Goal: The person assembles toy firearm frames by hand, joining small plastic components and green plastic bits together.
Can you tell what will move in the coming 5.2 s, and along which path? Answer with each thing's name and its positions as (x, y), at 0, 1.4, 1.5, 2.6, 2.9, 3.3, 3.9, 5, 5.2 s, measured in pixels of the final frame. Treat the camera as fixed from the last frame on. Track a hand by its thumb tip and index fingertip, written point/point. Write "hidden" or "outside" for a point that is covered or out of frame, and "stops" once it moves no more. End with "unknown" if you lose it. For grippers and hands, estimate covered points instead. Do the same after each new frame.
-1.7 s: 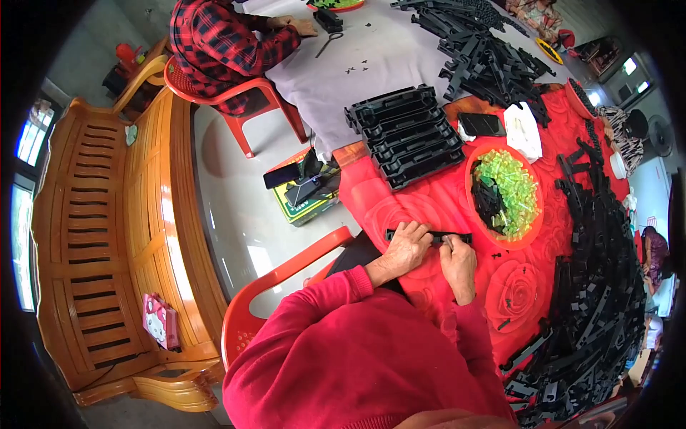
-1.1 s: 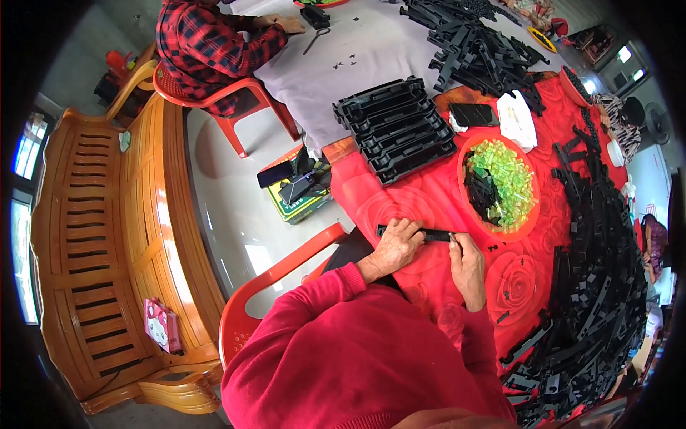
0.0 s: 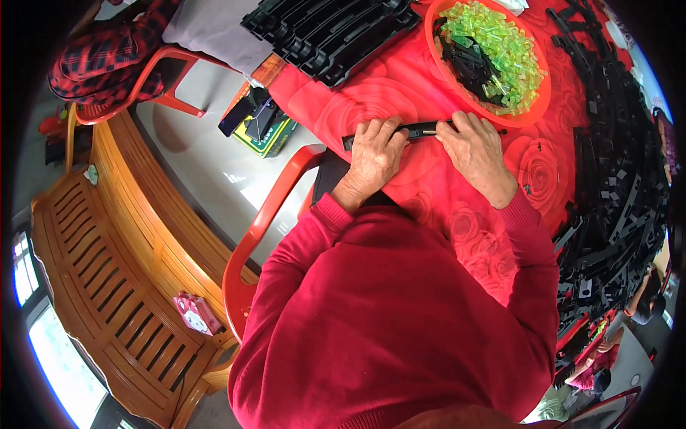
long black plastic toy gun frame: (412, 131) (407, 132) (408, 135) (407, 133) (401, 131) (390, 146) (397, 148) (401, 146) (403, 145)
thin metal rod tool: (433, 132) (427, 131) (434, 129) (431, 174) (449, 184) (451, 177) (421, 141) (413, 139) (414, 138)
left hand: (404, 144)/(405, 133) (405, 146)/(401, 137) (403, 148)/(401, 139) (417, 147)/(399, 156) (390, 147)/(378, 148) (378, 148)/(368, 144) (379, 167)/(387, 152) (383, 165)/(395, 147) (384, 165)/(398, 146)
right hand: (443, 135)/(450, 131) (439, 132)/(441, 124) (441, 136)/(444, 122) (424, 180)/(441, 179) (442, 187)/(451, 183) (449, 180)/(454, 175) (428, 142)/(431, 134) (423, 139)/(429, 130) (424, 138)/(430, 131)

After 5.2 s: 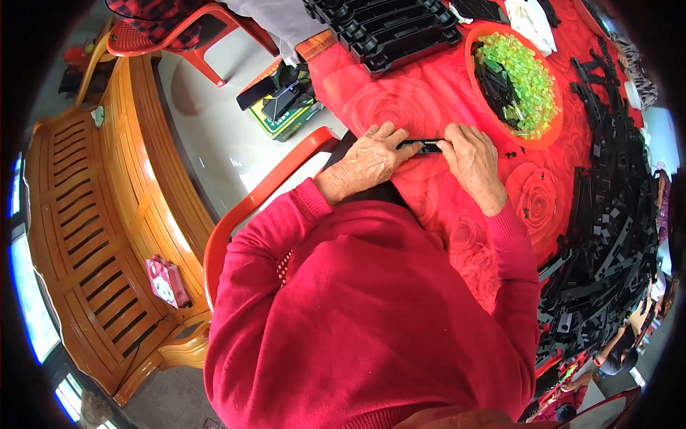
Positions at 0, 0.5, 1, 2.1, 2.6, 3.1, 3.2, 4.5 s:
long black plastic toy gun frame: (422, 145) (423, 146) (422, 147) (417, 145) (399, 65) outside outside hidden
thin metal rod tool: (434, 140) (437, 142) (433, 142) hidden (465, 165) (448, 180) (449, 180) hidden
left hand: (400, 160)/(417, 146) (400, 160)/(417, 145) (402, 158)/(414, 148) (401, 153)/(416, 144) (383, 85)/(385, 76) outside outside (399, 166)/(404, 161)
right hand: (443, 143)/(451, 137) (444, 145)/(452, 140) (440, 146)/(445, 139) (439, 136)/(440, 130) (469, 172)/(470, 164) (453, 189)/(454, 182) (454, 188)/(455, 182) (536, 270)/(544, 282)

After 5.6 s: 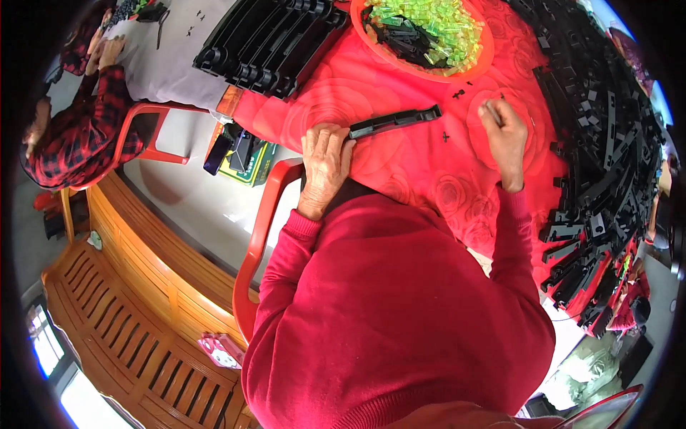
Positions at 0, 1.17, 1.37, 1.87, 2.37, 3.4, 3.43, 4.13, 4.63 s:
thin metal rod tool: (494, 114) (420, 47) (414, 45) (487, 53) (435, 48) (407, 151) (409, 150) (388, 112) (390, 111)
long black plastic toy gun frame: (379, 123) (367, 121) (366, 118) (374, 116) (375, 115) (370, 117) stops
small translucent green plastic bit: hidden hidden hidden hidden hidden (387, 158) (387, 158) (371, 117) (378, 117)
left hand: (350, 143)/(346, 131) (347, 153)/(322, 120) (349, 149)/(324, 116) (352, 139)/(351, 118) (353, 138)/(352, 119) (379, 161)/(381, 154) (380, 160)/(381, 153) (357, 143)/(360, 127) (359, 142)/(359, 125)
right hand: (481, 108)/(484, 105) (421, 51)/(423, 45) (415, 51)/(418, 43) (470, 45)/(474, 44) (437, 51)/(441, 46) (390, 164)/(391, 154) (391, 160)/(394, 152) (386, 113)/(385, 107) (392, 112)/(390, 106)

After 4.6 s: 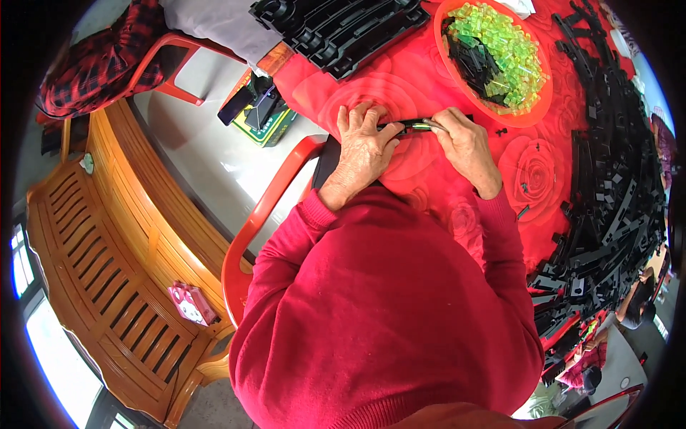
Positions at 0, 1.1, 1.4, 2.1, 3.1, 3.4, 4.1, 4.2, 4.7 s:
thin metal rod tool: (435, 125) (417, 135) (415, 135) (487, 145) (408, 121) (405, 123) (492, 110) (485, 141) (469, 162)
long black plastic toy gun frame: (414, 125) (415, 123) (416, 125) (413, 136) (396, 141) (395, 140) (406, 138) stops
small translucent green plastic bit: (421, 127) hidden hidden (413, 139) hidden hidden (411, 141) stops
left hand: (392, 143)/(399, 126) (396, 140)/(402, 127) (393, 139)/(406, 127) (391, 147)/(400, 139) (385, 154)/(382, 130) (388, 153)/(386, 131) (386, 157)/(385, 130) (387, 158)/(387, 130) (383, 155)/(381, 132)
right hand: (437, 127)/(436, 121) (430, 141)/(421, 127) (428, 144)/(419, 128) (479, 143)/(475, 136) (410, 138)/(421, 118) (410, 138)/(417, 120) (478, 115)/(474, 118) (484, 131)/(477, 128) (463, 155)/(461, 152)

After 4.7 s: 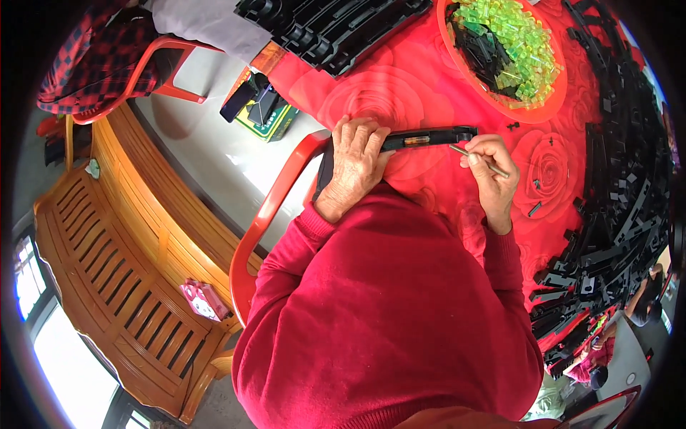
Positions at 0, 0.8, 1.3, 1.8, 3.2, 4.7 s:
thin metal rod tool: (479, 161) (456, 144) (455, 141) (453, 141) hidden (510, 169)
long black plastic toy gun frame: (414, 138) (412, 134) (412, 135) (415, 135) (425, 125) (440, 143)
left hand: (389, 152)/(386, 128) (392, 152)/(390, 128) (406, 155)/(416, 141) (405, 148)/(410, 139) (395, 134)/(403, 115) (471, 161)/(475, 151)
right hand: (473, 153)/(471, 150) (448, 132)/(447, 125) (447, 129)/(447, 125) (447, 129)/(442, 124) (492, 60)/(486, 44) (492, 165)/(495, 166)

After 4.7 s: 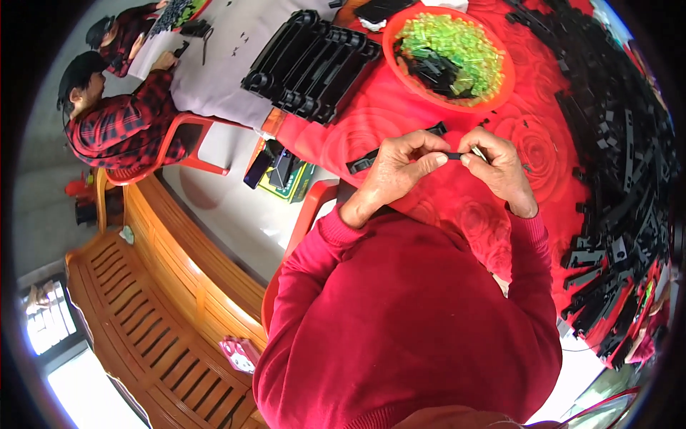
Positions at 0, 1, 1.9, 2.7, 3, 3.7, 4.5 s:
thin metal rod tool: (479, 153) (449, 137) (448, 152) (449, 153) (455, 153) (560, 155) (440, 66)
small flat black plastic strip: (452, 156) (415, 143) (411, 145) (412, 147) (419, 161) (541, 152) (549, 163)
left hand: (440, 157)/(442, 149) (399, 143)/(398, 138) (399, 146)/(397, 133) (397, 151)/(390, 144) (408, 171)/(402, 166) (387, 162)/(385, 151) (388, 159)/(380, 137)
right hand: (463, 157)/(465, 155) (428, 147)/(430, 144) (425, 154)/(426, 141) (427, 147)/(430, 135) (429, 154)/(439, 153) (550, 144)/(553, 144) (435, 72)/(434, 61)

